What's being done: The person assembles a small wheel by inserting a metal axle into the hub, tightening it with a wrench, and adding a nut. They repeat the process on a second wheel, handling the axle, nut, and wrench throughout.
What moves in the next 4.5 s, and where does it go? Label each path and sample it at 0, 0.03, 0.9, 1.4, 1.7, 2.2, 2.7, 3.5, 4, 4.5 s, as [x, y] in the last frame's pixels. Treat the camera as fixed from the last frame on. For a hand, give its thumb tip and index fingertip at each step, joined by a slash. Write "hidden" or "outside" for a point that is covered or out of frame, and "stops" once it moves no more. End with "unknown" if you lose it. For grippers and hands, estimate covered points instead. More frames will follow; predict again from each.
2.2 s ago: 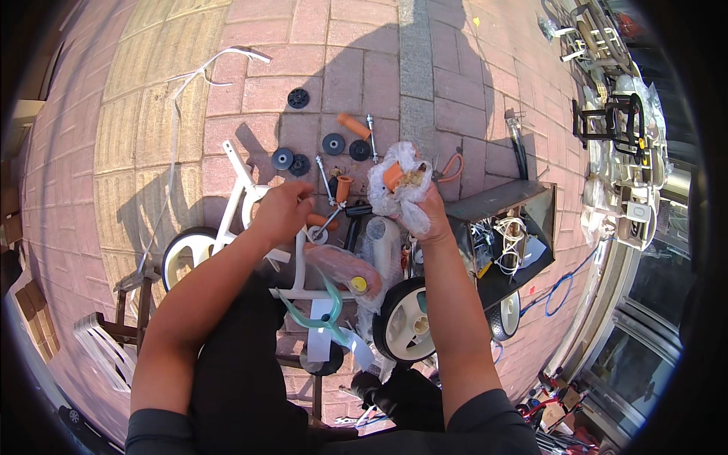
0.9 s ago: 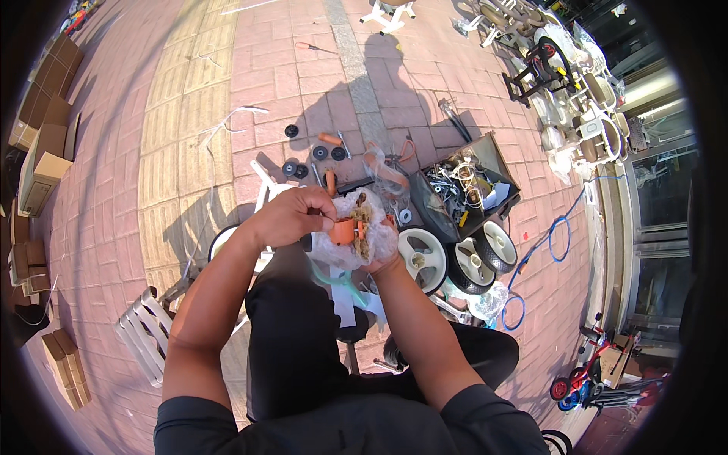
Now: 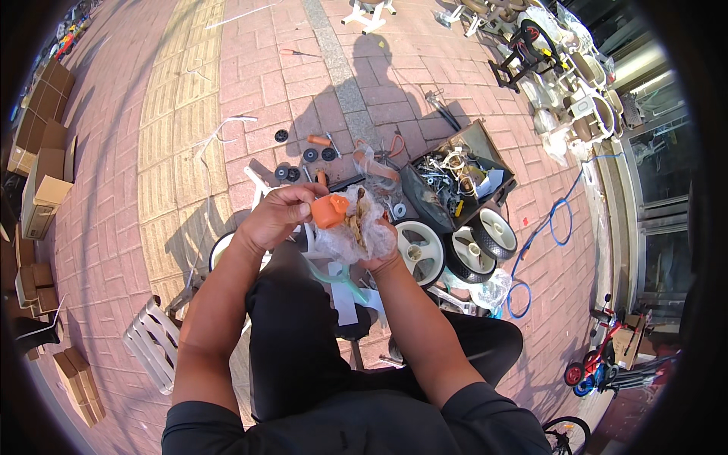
crumpled clear plastic bag with scraps: [353, 231] [353, 231] [378, 229] [380, 216] [375, 209] [389, 211] [388, 224] [388, 213] [373, 188] [355, 196]
small orange plastic cup-shaped piece: [329, 210] [329, 210] [267, 223] hidden hidden hidden hidden hidden hidden [267, 321]
left hand: [310, 208]/[313, 208] [310, 208]/[314, 208] [259, 223]/[261, 225] [271, 299]/[266, 300] [271, 230]/[269, 224] [296, 185]/[299, 182] [314, 182]/[318, 178] [340, 179]/[341, 179] [363, 187]/[364, 181] [328, 199]/[335, 185]
right hand: [379, 220]/[349, 193] [378, 220]/[349, 193] [410, 228]/[379, 200] [398, 204]/[377, 194] [395, 196]/[370, 179] [408, 200]/[390, 187] [405, 209]/[386, 202] [405, 203]/[385, 194] [382, 192]/[367, 180] [382, 190]/[356, 164]

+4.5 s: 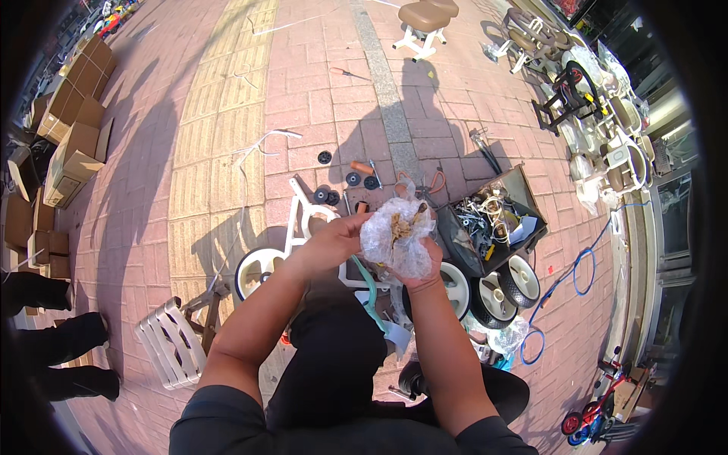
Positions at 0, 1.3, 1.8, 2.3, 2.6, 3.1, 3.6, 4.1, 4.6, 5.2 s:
crumpled clear plastic bag with scraps: [397, 237] [317, 282] [310, 280] [306, 299] [289, 309] [313, 321] [326, 327] [330, 324] stops
left hand: [370, 236]/[378, 222] [327, 311]/[315, 248] [306, 287]/[308, 263] [308, 303]/[310, 279] [292, 311]/[292, 286] [314, 324]/[316, 303] [327, 335]/[327, 311] [330, 334]/[329, 306] stops
right hand: [425, 236]/[402, 205] [321, 307]/[322, 272] [350, 279]/[362, 248] [356, 279]/[363, 253] [350, 283]/[357, 258] [366, 281]/[369, 257] [371, 278]/[373, 255] [376, 276]/[378, 253] stops

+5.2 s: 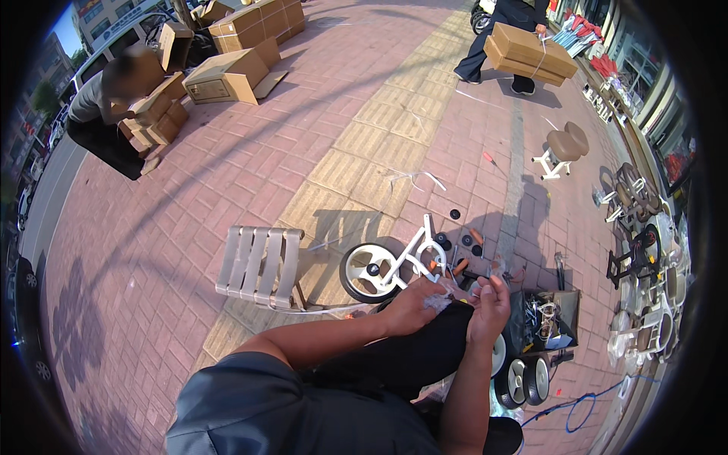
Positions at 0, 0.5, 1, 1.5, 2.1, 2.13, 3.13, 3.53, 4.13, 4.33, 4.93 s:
crumpled clear plastic bag with scraps: [438, 303] [447, 306] [340, 207] [347, 252] [395, 307] [394, 308] [388, 293] [390, 289] [304, 212] [266, 192] [83, 150]
left hand: [432, 311]/[444, 290] [441, 313]/[455, 292] [342, 211]/[341, 193] [345, 251]/[345, 237] [394, 309]/[399, 296] [393, 309]/[399, 297] [389, 293]/[393, 279] [391, 288]/[394, 274] [308, 213]/[309, 191] [265, 197]/[264, 162] [78, 147]/[75, 146]
right hand: [488, 286]/[493, 276] [489, 286]/[494, 276] [490, 287]/[494, 276] [487, 284]/[492, 272] [487, 285]/[491, 273] [487, 285]/[491, 273] [487, 286]/[492, 273] [487, 286]/[491, 274] [486, 285]/[491, 273] [484, 283]/[489, 271] [477, 275]/[482, 263]

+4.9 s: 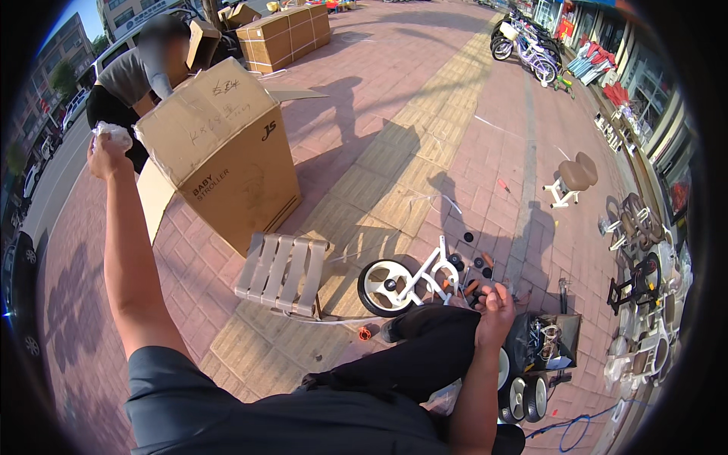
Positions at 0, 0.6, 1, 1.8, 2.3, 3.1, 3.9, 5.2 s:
crumpled clear plastic bag with scraps: [113, 136] [170, 181] [173, 162] [200, 181] [215, 192] hidden hidden hidden
large open cardboard stroller box: [231, 165] [231, 165] [231, 165] [247, 167] [249, 171] [269, 176] [250, 189] [233, 116]
left hand: [107, 132]/[103, 131] [163, 175]/[169, 172] [168, 159]/[173, 142] [220, 160]/[210, 152] [203, 196]/[182, 189] [243, 194]/[240, 190] [183, 211]/[192, 219] [266, 199]/[263, 200]
right hand: [492, 294]/[496, 283] [483, 288]/[490, 278] [474, 286]/[483, 275] [470, 289]/[481, 278] [468, 286]/[479, 273] [467, 289]/[477, 274] [463, 291]/[474, 277] [499, 365]/[499, 364]

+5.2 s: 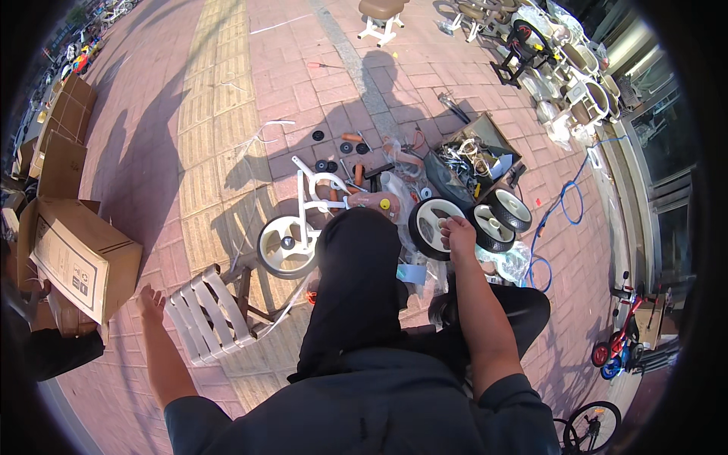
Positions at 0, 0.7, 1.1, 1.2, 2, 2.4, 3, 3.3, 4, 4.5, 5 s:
metal axle bolt with nut: hidden hidden [356, 186] [356, 186] [356, 186] [355, 186] [361, 163] [392, 160] [524, 200] [520, 190] [520, 196]
left hand: [146, 285]/[147, 285] [304, 233]/[298, 212] [474, 248]/[478, 234] [467, 257]/[472, 244] [459, 235]/[454, 213] [442, 216]/[437, 200] [442, 208]/[438, 194] [443, 210]/[438, 190] [503, 208]/[492, 206] [490, 203]/[479, 208] [495, 201]/[486, 221]
right hand: [447, 219]/[447, 217] [397, 272]/[403, 272] [398, 260]/[403, 259] [402, 245]/[409, 238] [371, 203]/[376, 195] [363, 197]/[366, 195] [365, 174]/[360, 178] [401, 181]/[394, 183] [527, 207]/[512, 221] [519, 199]/[511, 192] [521, 202]/[509, 189]

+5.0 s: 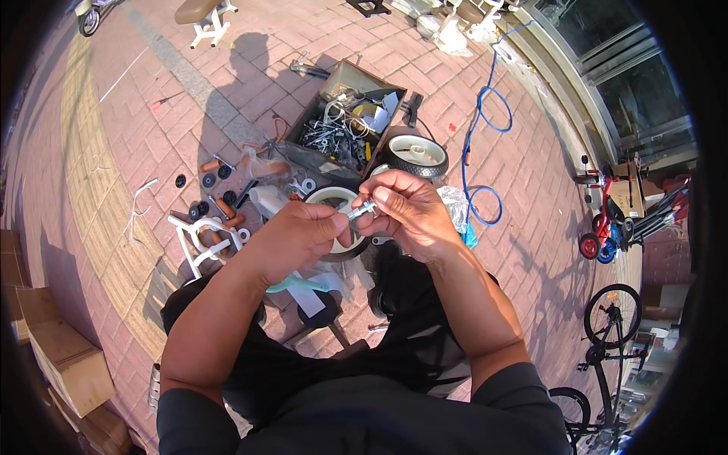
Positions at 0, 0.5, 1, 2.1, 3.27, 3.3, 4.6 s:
metal axle bolt with nut: [357, 212] [346, 204] [346, 204] [346, 206] [339, 193] [341, 196] [331, 192]
left hand: [342, 212]/[342, 242] [333, 212]/[331, 242] [334, 214]/[330, 241] [328, 217]/[325, 242] [322, 203]/[324, 233] stops
right hand: [383, 195]/[362, 179] [374, 190]/[351, 176] [374, 198]/[349, 178] [371, 183]/[346, 185] [354, 200]/[358, 189] [353, 203]/[358, 191] [355, 186]/[351, 186]

